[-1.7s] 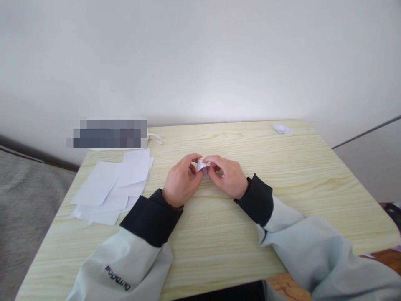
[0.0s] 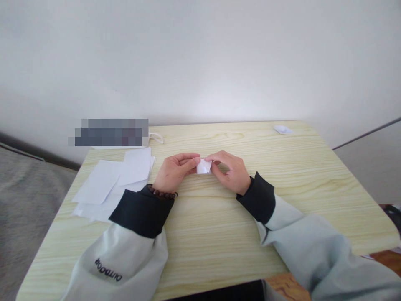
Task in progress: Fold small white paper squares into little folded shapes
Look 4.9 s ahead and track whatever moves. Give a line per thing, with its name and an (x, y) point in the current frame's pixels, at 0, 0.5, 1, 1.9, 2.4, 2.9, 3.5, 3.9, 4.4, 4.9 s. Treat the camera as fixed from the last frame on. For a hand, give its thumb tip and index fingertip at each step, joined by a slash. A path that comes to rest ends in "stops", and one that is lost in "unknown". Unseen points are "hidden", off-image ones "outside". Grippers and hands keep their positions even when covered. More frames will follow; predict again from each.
left hand: (201, 159)/(200, 157) (202, 160)/(199, 157) (202, 160)/(201, 158) (203, 160)/(200, 158) (204, 161)/(200, 157) (206, 163)/(201, 163) (204, 161)/(201, 164) (204, 161)/(202, 164) (209, 167)/(204, 166) (208, 166)/(203, 167)
right hand: (214, 164)/(205, 163) (213, 161)/(207, 160) (205, 167)/(205, 166) (204, 172)/(205, 168) (204, 171)/(205, 166) (206, 166)/(205, 165) (208, 165)/(205, 171) (207, 166)/(207, 175) (211, 159)/(210, 166) (211, 158)/(210, 165)

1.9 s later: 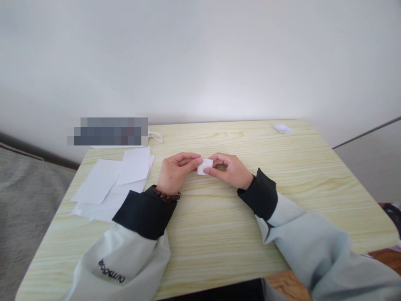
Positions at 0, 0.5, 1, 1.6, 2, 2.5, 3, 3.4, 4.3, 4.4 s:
small folded white paper: (205, 166) (205, 166) (206, 164) (204, 168) (203, 171) (206, 162) (206, 162) (208, 158) (203, 157) (202, 157)
left hand: (204, 159)/(200, 157) (205, 160)/(201, 157) (207, 162)/(201, 162) (204, 160)/(202, 163) (205, 160)/(202, 164) (210, 166)/(205, 165) (209, 165)/(204, 166) (209, 164)/(206, 166) (209, 163)/(203, 165) (209, 164)/(203, 167)
right hand: (205, 172)/(205, 167) (204, 170)/(206, 165) (206, 165)/(206, 164) (208, 164)/(205, 170) (208, 166)/(207, 174) (212, 159)/(210, 166) (212, 157)/(210, 164) (215, 153)/(214, 162) (210, 159)/(211, 169) (210, 159)/(211, 170)

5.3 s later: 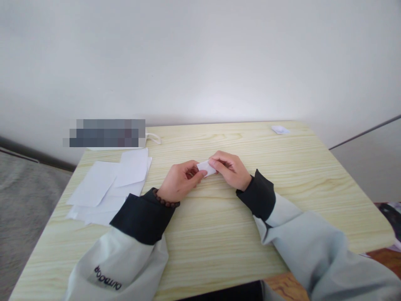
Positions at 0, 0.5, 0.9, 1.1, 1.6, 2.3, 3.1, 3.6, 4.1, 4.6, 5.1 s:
small folded white paper: (207, 168) (208, 169) (200, 164) (199, 167) (200, 173) (203, 162) (202, 162) (203, 163) (204, 161) (203, 160) (203, 168)
left hand: (208, 173)/(200, 179) (208, 173)/(199, 179) (206, 165)/(202, 166) (206, 165)/(202, 168) (204, 164)/(201, 166) (200, 159)/(201, 162) (206, 166)/(202, 168) (203, 163)/(200, 172) (206, 165)/(201, 158) (203, 177)/(202, 158) (199, 175)/(202, 171)
right hand: (210, 163)/(209, 169) (211, 161)/(211, 166) (207, 167)/(211, 176) (206, 170)/(210, 177) (205, 173)/(208, 179) (210, 164)/(212, 174) (209, 162)/(214, 173) (209, 163)/(216, 173) (210, 161)/(213, 171) (210, 161)/(213, 172) (207, 168)/(214, 174)

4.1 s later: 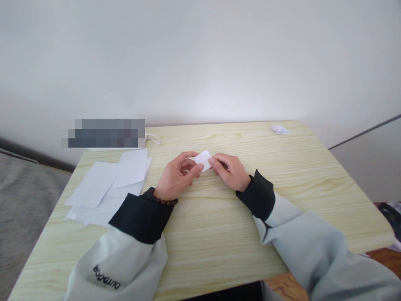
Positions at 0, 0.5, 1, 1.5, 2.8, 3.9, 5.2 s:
small folded white paper: (203, 161) (203, 160) (202, 168) (204, 167) (200, 170) stops
left hand: (205, 165)/(201, 158) (203, 177)/(201, 158) (199, 175)/(202, 171) (198, 172)/(201, 172) (197, 169)/(200, 170) (197, 168)/(200, 165) (196, 167)/(197, 167)
right hand: (210, 161)/(212, 171) (209, 161)/(212, 172) (206, 168)/(213, 174) (204, 170)/(212, 171) (204, 172)/(204, 171) (205, 165)/(209, 167) (204, 170)/(208, 163)

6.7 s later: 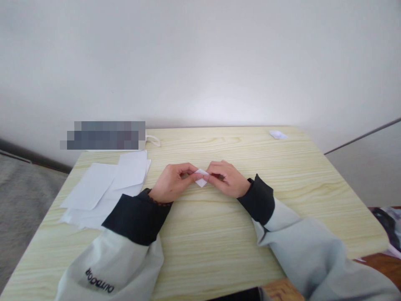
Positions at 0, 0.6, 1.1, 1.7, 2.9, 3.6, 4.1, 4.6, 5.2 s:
small folded white paper: (201, 177) (204, 175) (201, 182) (201, 179) (201, 174) (201, 168) stops
right hand: (204, 178)/(210, 184) (207, 172)/(212, 181) (204, 178)/(211, 185) (207, 177)/(210, 183) (207, 176)/(209, 181) (206, 176)/(211, 185) (206, 176)/(210, 181) (206, 175)/(205, 171) (206, 173)/(210, 179)

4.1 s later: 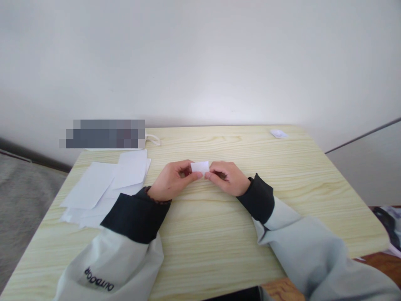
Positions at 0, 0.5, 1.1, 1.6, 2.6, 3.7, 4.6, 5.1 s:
left hand: (203, 174)/(197, 177) (204, 173)/(202, 173) (205, 175)/(203, 171) (201, 165)/(201, 167) (196, 169)/(197, 169) (200, 169)/(197, 173) (198, 168)/(194, 173) (198, 167)/(193, 172)
right hand: (206, 176)/(211, 181) (206, 174)/(205, 170) (206, 172)/(210, 178) (207, 170)/(208, 171) (207, 168)/(207, 171) (209, 167)/(210, 168) stops

